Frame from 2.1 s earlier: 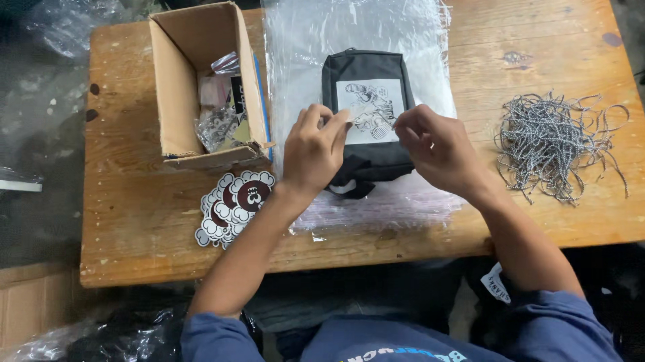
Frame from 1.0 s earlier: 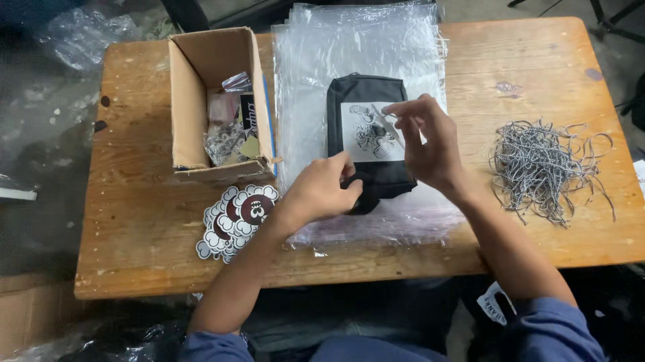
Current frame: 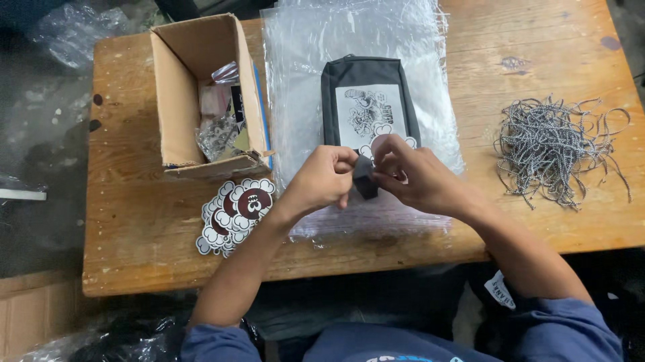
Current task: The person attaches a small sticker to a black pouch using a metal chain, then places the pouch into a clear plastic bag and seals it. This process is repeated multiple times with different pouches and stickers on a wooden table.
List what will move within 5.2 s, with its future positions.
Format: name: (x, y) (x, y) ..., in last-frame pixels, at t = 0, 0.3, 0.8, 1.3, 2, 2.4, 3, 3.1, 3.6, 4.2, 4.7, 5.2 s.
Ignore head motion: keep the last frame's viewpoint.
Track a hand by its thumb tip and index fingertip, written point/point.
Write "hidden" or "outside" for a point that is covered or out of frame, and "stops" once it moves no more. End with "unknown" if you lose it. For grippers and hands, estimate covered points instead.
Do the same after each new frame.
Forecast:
thin gray tag string: hidden hidden (380, 153) (380, 154) (378, 146) (377, 146) (367, 147) (368, 147) (372, 152) (373, 153) (372, 159) (378, 152)
left hand: (363, 173)/(365, 174) (341, 161)/(342, 172) (359, 140)/(355, 154) (362, 152)/(369, 145) (369, 152)/(375, 149) (371, 155)/(376, 150) (367, 151)/(369, 146) (368, 153)/(373, 149) (366, 148)/(375, 143) (370, 153)/(378, 153) (366, 153)/(372, 159) (375, 155)/(378, 156)
right hand: (376, 177)/(377, 162) (388, 157)/(387, 149) (404, 139)/(394, 137) (392, 140)/(390, 135) (384, 139)/(381, 132) (383, 144)/(382, 130) (369, 155)/(369, 143) (370, 156)/(371, 144) (382, 152)/(375, 153) (382, 148)/(375, 152) (371, 162)/(375, 167) (372, 148)/(374, 156)

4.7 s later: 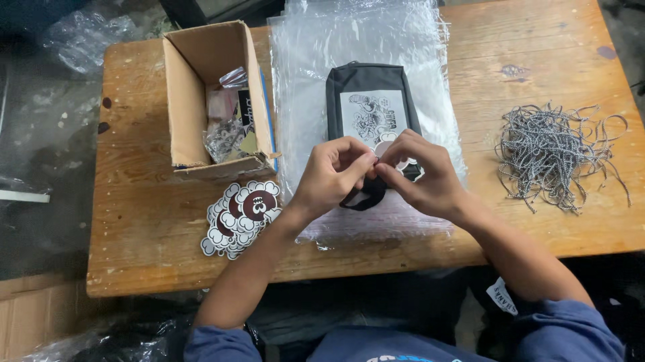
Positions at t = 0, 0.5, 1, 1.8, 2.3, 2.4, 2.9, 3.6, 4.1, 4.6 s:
maroon and white skull tag: (388, 153) (388, 154) (389, 157) (391, 155) (387, 154) (388, 154) (387, 156) (385, 151) (379, 136) (374, 127)
left hand: (371, 156)/(377, 162) (379, 158)/(383, 158) (373, 154)/(375, 159) (378, 161)/(375, 166) (373, 156)/(374, 161) (373, 154)/(376, 158) (372, 152)/(376, 154) (361, 149)/(358, 153) (359, 168)/(353, 153) (338, 145)/(328, 131)
right hand: (376, 165)/(380, 169) (377, 151)/(379, 159) (379, 157)/(380, 147) (379, 159)/(382, 163) (383, 158)/(378, 160) (379, 156)/(377, 157) (387, 148)/(385, 149) (386, 181)/(390, 164) (383, 163)/(381, 148) (406, 136)/(423, 104)

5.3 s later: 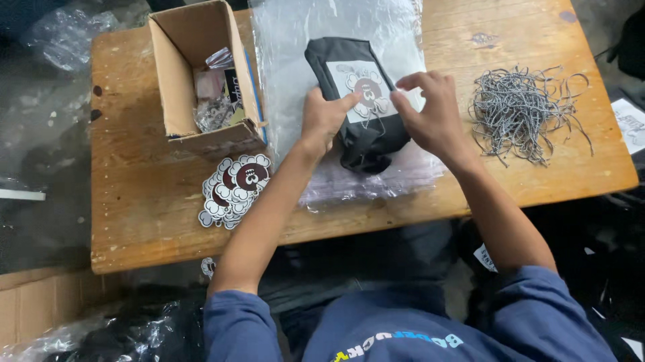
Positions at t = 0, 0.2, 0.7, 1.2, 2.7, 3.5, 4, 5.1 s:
black pouch with cartoon print patch: (357, 97) (367, 84) (435, 170) (452, 211) (376, 104) (376, 77) (376, 77) (371, 81)
maroon and white skull tag: (367, 94) (377, 79) (433, 166) (455, 207) (368, 97) (370, 66) (368, 67) (367, 72)
thin gray tag string: (380, 126) (396, 126) (453, 202) (487, 246) (378, 126) hidden hidden hidden
clear plastic bag: (345, 85) (345, 85) (347, 88) (350, 87) (357, 94) (352, 94) (350, 86) (348, 87)
left hand: (369, 91)/(348, 94) (376, 82)/(353, 93) (336, 160)/(333, 153) (350, 137)/(346, 143) (383, 154)/(378, 155) (329, 198)/(332, 182) (296, 196)/(303, 189) (328, 146)/(332, 128)
right hand: (392, 93)/(398, 86) (439, 123)/(491, 96) (471, 195)/(477, 186) (509, 236)/(520, 242) (401, 142)/(401, 140) (390, 124)/(404, 106) (386, 136)/(411, 118) (376, 124)/(382, 110)

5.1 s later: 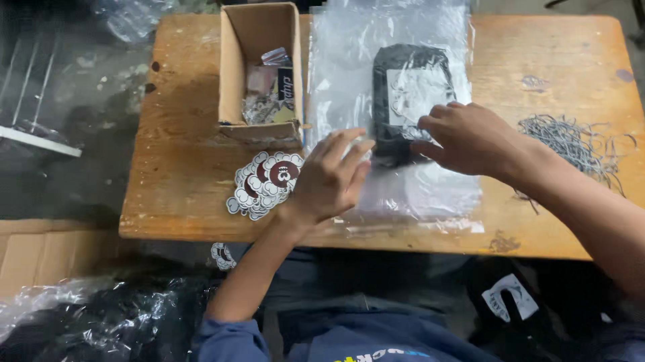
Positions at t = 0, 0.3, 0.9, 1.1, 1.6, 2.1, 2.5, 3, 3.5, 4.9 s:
narrow black sticker with white lettering: hidden hidden hidden hidden (245, 50) (490, 149) (470, 227) (432, 194) hidden hidden
left hand: (368, 161)/(375, 144) (289, 152)/(278, 124) (285, 169)/(272, 141) (284, 169)/(272, 141) (292, 160)/(258, 123) (386, 222)/(385, 188) (388, 213)/(386, 188) (406, 175)/(397, 174) (423, 176)/(416, 174) (327, 198)/(330, 200)
right hand: (416, 148)/(424, 135) (302, 84)/(303, 77) (259, 89)/(254, 89) (255, 92)/(256, 86) (257, 17)/(257, 15) (497, 151)/(501, 154) (504, 259)/(505, 246) (443, 238)/(441, 206) (400, 144)/(428, 121) (489, 197)/(488, 195)

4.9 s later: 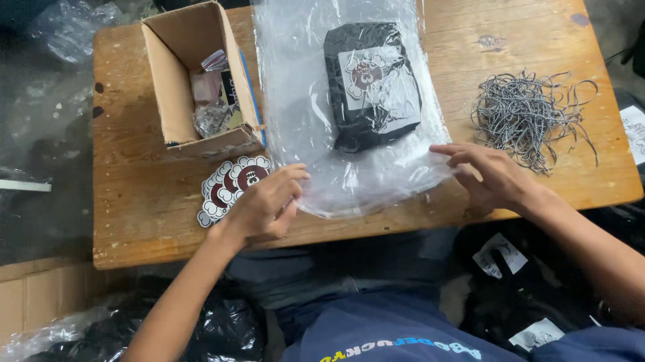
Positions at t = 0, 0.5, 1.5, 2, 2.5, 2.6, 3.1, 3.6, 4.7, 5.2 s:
black pouch with cartoon print patch: (372, 83) (372, 83) (375, 92) (375, 87) (436, 80) (390, 144) (229, 325) (221, 351) hidden hidden
clear plastic bag: (350, 96) (350, 80) (345, 78) (344, 79) (420, 91) (377, 152) (199, 350) outside hidden hidden
black pouch with SHANKS patch: (499, 261) (499, 261) (499, 261) (499, 261) (499, 261) (499, 261) (499, 261) (499, 261) (499, 261) (520, 281)
left hand: (293, 199)/(295, 201) (291, 176)/(291, 177) (332, 166)/(343, 144) (341, 153)/(359, 129) (287, 175)/(251, 130) (270, 202)/(238, 157) outside outside (360, 316)/(362, 312) (529, 294)/(524, 277)
right hand: (456, 171)/(454, 168) (448, 156)/(438, 150) (425, 109)/(427, 114) (384, 159)/(379, 126) (482, 90)/(491, 79) (455, 148)/(447, 129) (235, 333)/(215, 315) (194, 332)/(181, 321) (430, 288)/(430, 289) (550, 312)/(553, 308)

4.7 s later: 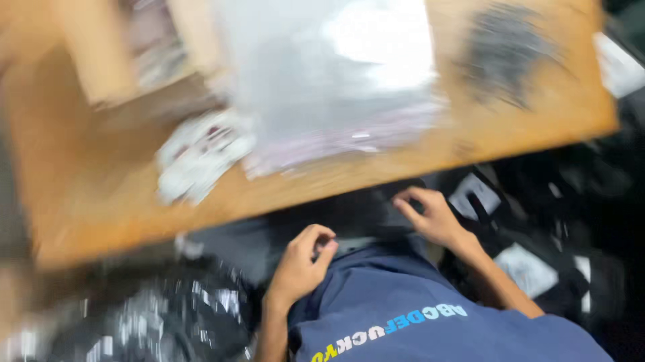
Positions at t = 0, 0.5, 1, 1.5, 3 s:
black pouch with SHANKS patch: (474, 199) (496, 178) (471, 181) (542, 190) (300, 48)
left hand: (332, 244)/(334, 241) (487, 187)/(481, 174) (464, 157)/(458, 165) (541, 162)/(545, 155) (398, 191)/(403, 182)
right hand: (396, 202)/(396, 203) (506, 198)/(508, 194) (493, 179)/(499, 184) (584, 205)/(593, 200) (445, 21)/(451, 2)

